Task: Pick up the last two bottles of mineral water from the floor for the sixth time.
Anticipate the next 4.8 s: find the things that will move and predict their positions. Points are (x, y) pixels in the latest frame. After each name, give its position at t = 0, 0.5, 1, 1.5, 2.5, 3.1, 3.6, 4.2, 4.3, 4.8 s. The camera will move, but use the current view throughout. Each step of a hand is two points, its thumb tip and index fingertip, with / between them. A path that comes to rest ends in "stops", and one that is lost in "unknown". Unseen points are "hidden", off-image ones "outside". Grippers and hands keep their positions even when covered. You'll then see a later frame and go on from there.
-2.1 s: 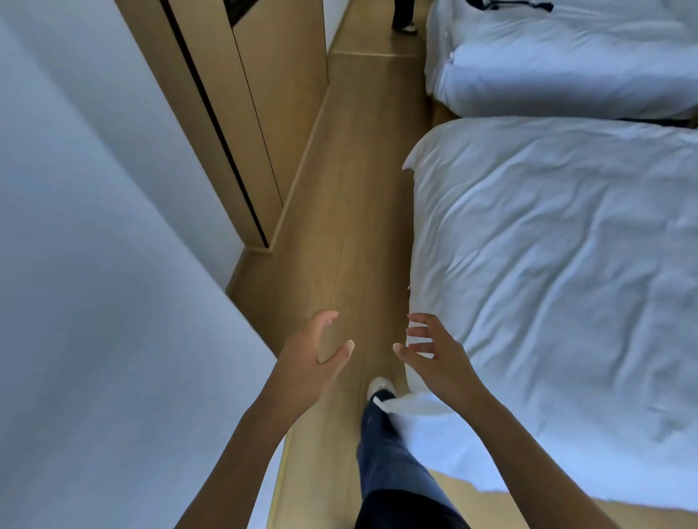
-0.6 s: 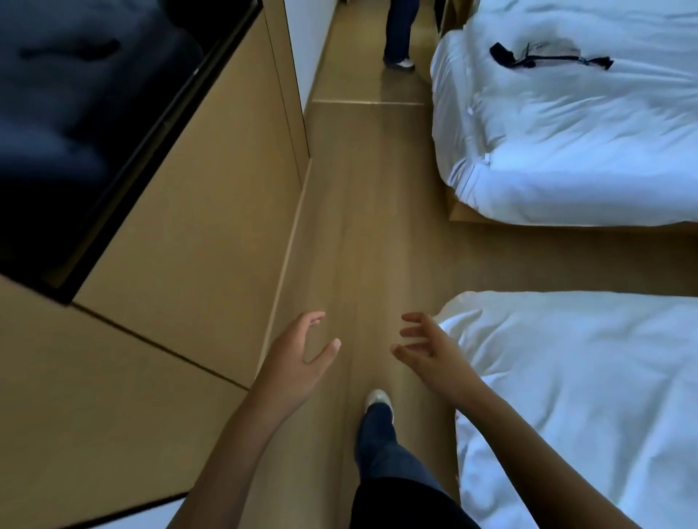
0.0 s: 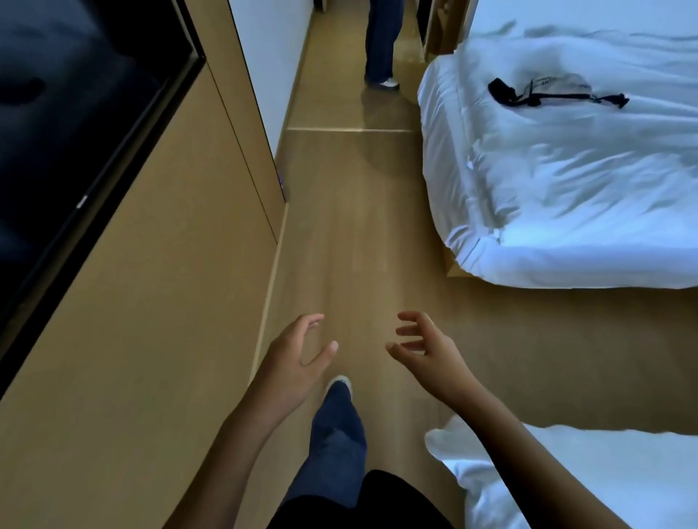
left hand: (335, 342)/(327, 313) (327, 152)/(322, 142) (348, 73)/(341, 69) (339, 39)/(333, 37) (276, 18)/(269, 12) (274, 50)/(266, 52) (275, 112)/(268, 113) (276, 167)/(269, 170) (275, 169)/(267, 172) (278, 176)/(268, 177)
right hand: (386, 340)/(396, 314) (368, 168)/(376, 159) (376, 83)/(381, 78) (360, 45)/(364, 42) (288, 13)/(283, 13) (282, 42)/(276, 44) (281, 106)/(274, 107) (283, 164)/(277, 163) (281, 169)/(274, 166) (279, 172)/(270, 171)

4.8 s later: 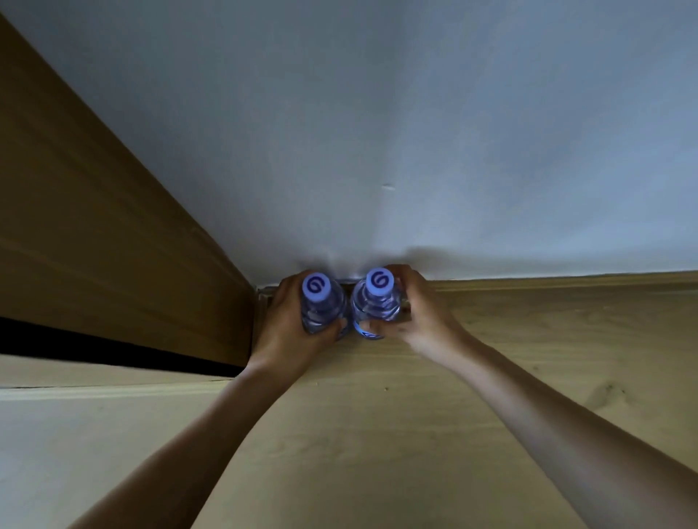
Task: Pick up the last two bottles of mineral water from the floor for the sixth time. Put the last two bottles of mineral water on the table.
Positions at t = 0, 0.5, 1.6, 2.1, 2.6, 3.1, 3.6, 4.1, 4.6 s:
clear water bottle with blue cap: (322, 304) (335, 328) hidden hidden hidden hidden hidden hidden hidden
clear water bottle with blue cap: (376, 302) (399, 329) hidden hidden hidden hidden hidden hidden hidden
left hand: (345, 322)/(325, 281) (356, 334)/(343, 290) unknown
right hand: (357, 325)/(374, 279) (387, 345)/(399, 302) unknown

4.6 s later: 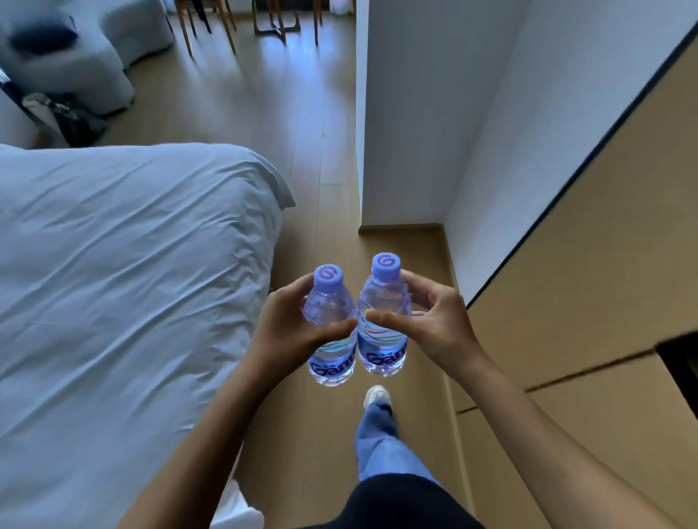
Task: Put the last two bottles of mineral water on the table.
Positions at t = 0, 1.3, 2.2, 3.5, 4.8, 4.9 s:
clear water bottle with blue cap: (329, 325) (273, 20) outside outside outside outside
clear water bottle with blue cap: (384, 315) (297, 22) outside outside outside outside
left hand: (356, 320)/(339, 295) (284, 18)/(279, 14) outside outside outside outside
right hand: (370, 316)/(381, 273) (289, 18)/(295, 13) outside outside outside outside

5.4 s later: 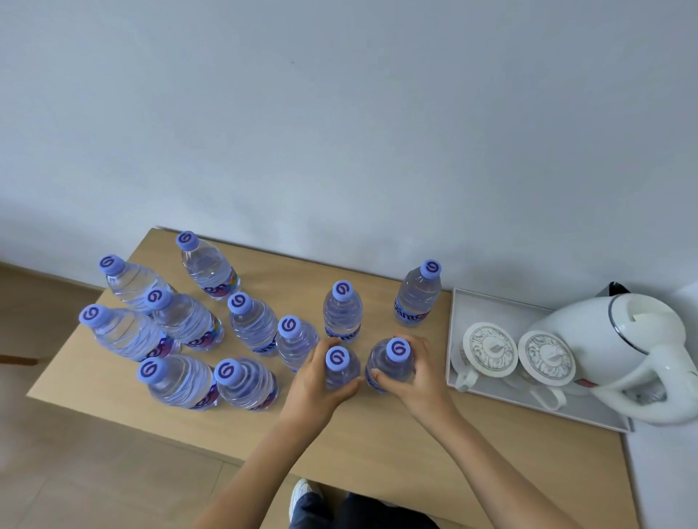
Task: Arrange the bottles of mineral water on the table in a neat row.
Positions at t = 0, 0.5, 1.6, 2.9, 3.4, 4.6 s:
clear water bottle with blue cap: (390, 363) (390, 363) (322, 234) (282, 240) (263, 227) (162, 271)
left hand: (359, 382)/(346, 348) (358, 371)/(342, 327) (356, 316)/(344, 267) (334, 360)/(311, 268) (326, 347)/(289, 259) (247, 426)/(231, 313)
right hand: (375, 373)/(391, 340) (370, 372)/(386, 341) (307, 131)/(290, 126) (223, 162)/(224, 109) (193, 132)/(224, 110) (60, 215)/(69, 144)

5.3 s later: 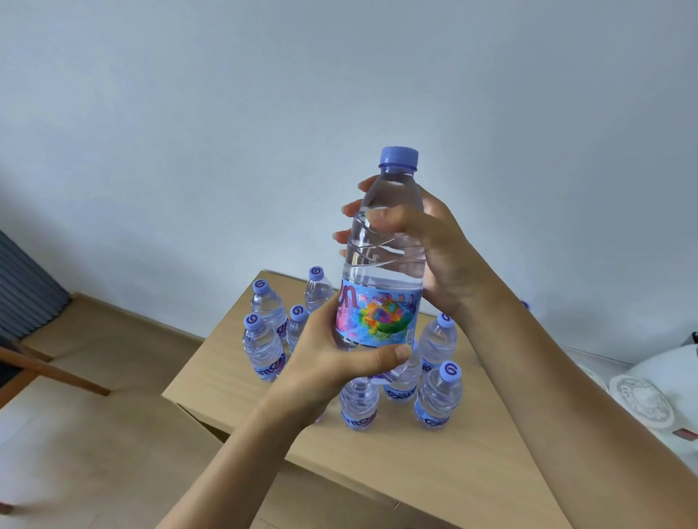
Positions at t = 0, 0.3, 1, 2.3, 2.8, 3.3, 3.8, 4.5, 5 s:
clear water bottle with blue cap: (384, 263) (380, 242) (380, 195) (383, 193) (303, 186) (215, 177) (223, 222) (230, 240) (248, 234)
left hand: (410, 358)/(398, 302) (417, 324)/(383, 277) (416, 275)/(383, 242) (410, 269)/(383, 243) (341, 259)/(325, 234) (250, 245)/(248, 224) (251, 282)/(250, 255) (257, 298)/(258, 272) (268, 286)/(267, 267)
right hand: (367, 221)/(361, 197) (348, 211)/(359, 192) (343, 182)/(361, 153) (352, 175)/(351, 151) (292, 153)/(294, 152) (230, 170)/(235, 163) (231, 234)/(240, 221) (235, 265)/(238, 245) (248, 250)/(260, 233)

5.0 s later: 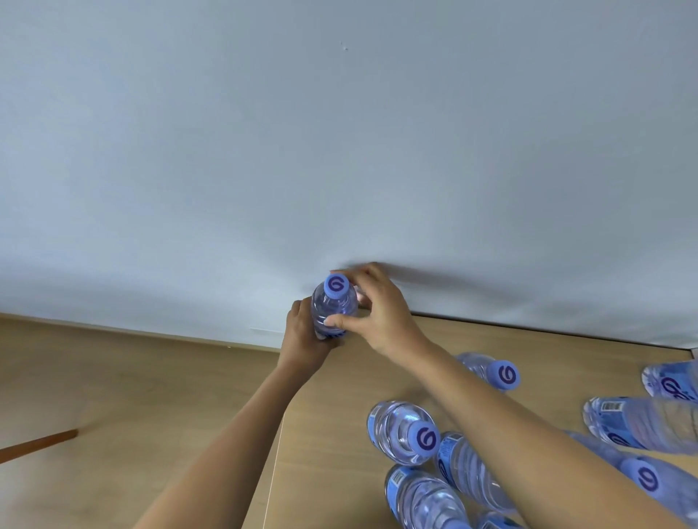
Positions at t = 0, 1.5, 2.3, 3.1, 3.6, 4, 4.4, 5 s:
clear water bottle with blue cap: (334, 307) (338, 320) stops
clear water bottle with blue cap: (401, 432) (401, 429) (452, 427) (455, 399) (440, 394) (426, 385) (399, 372) (374, 387)
left hand: (340, 342)/(324, 305) (382, 466)/(374, 410) outside/(489, 461) outside/(489, 461) outside/(470, 454) (476, 526)/(450, 439) (429, 483)/(402, 406) (387, 436)/(369, 385)
right hand: (325, 320)/(332, 275) (384, 443)/(386, 405) (472, 348)/(444, 350) (451, 313)/(454, 316) (423, 308)/(426, 313) (413, 307)/(413, 308) (389, 363)/(389, 344) (360, 418)/(372, 377)

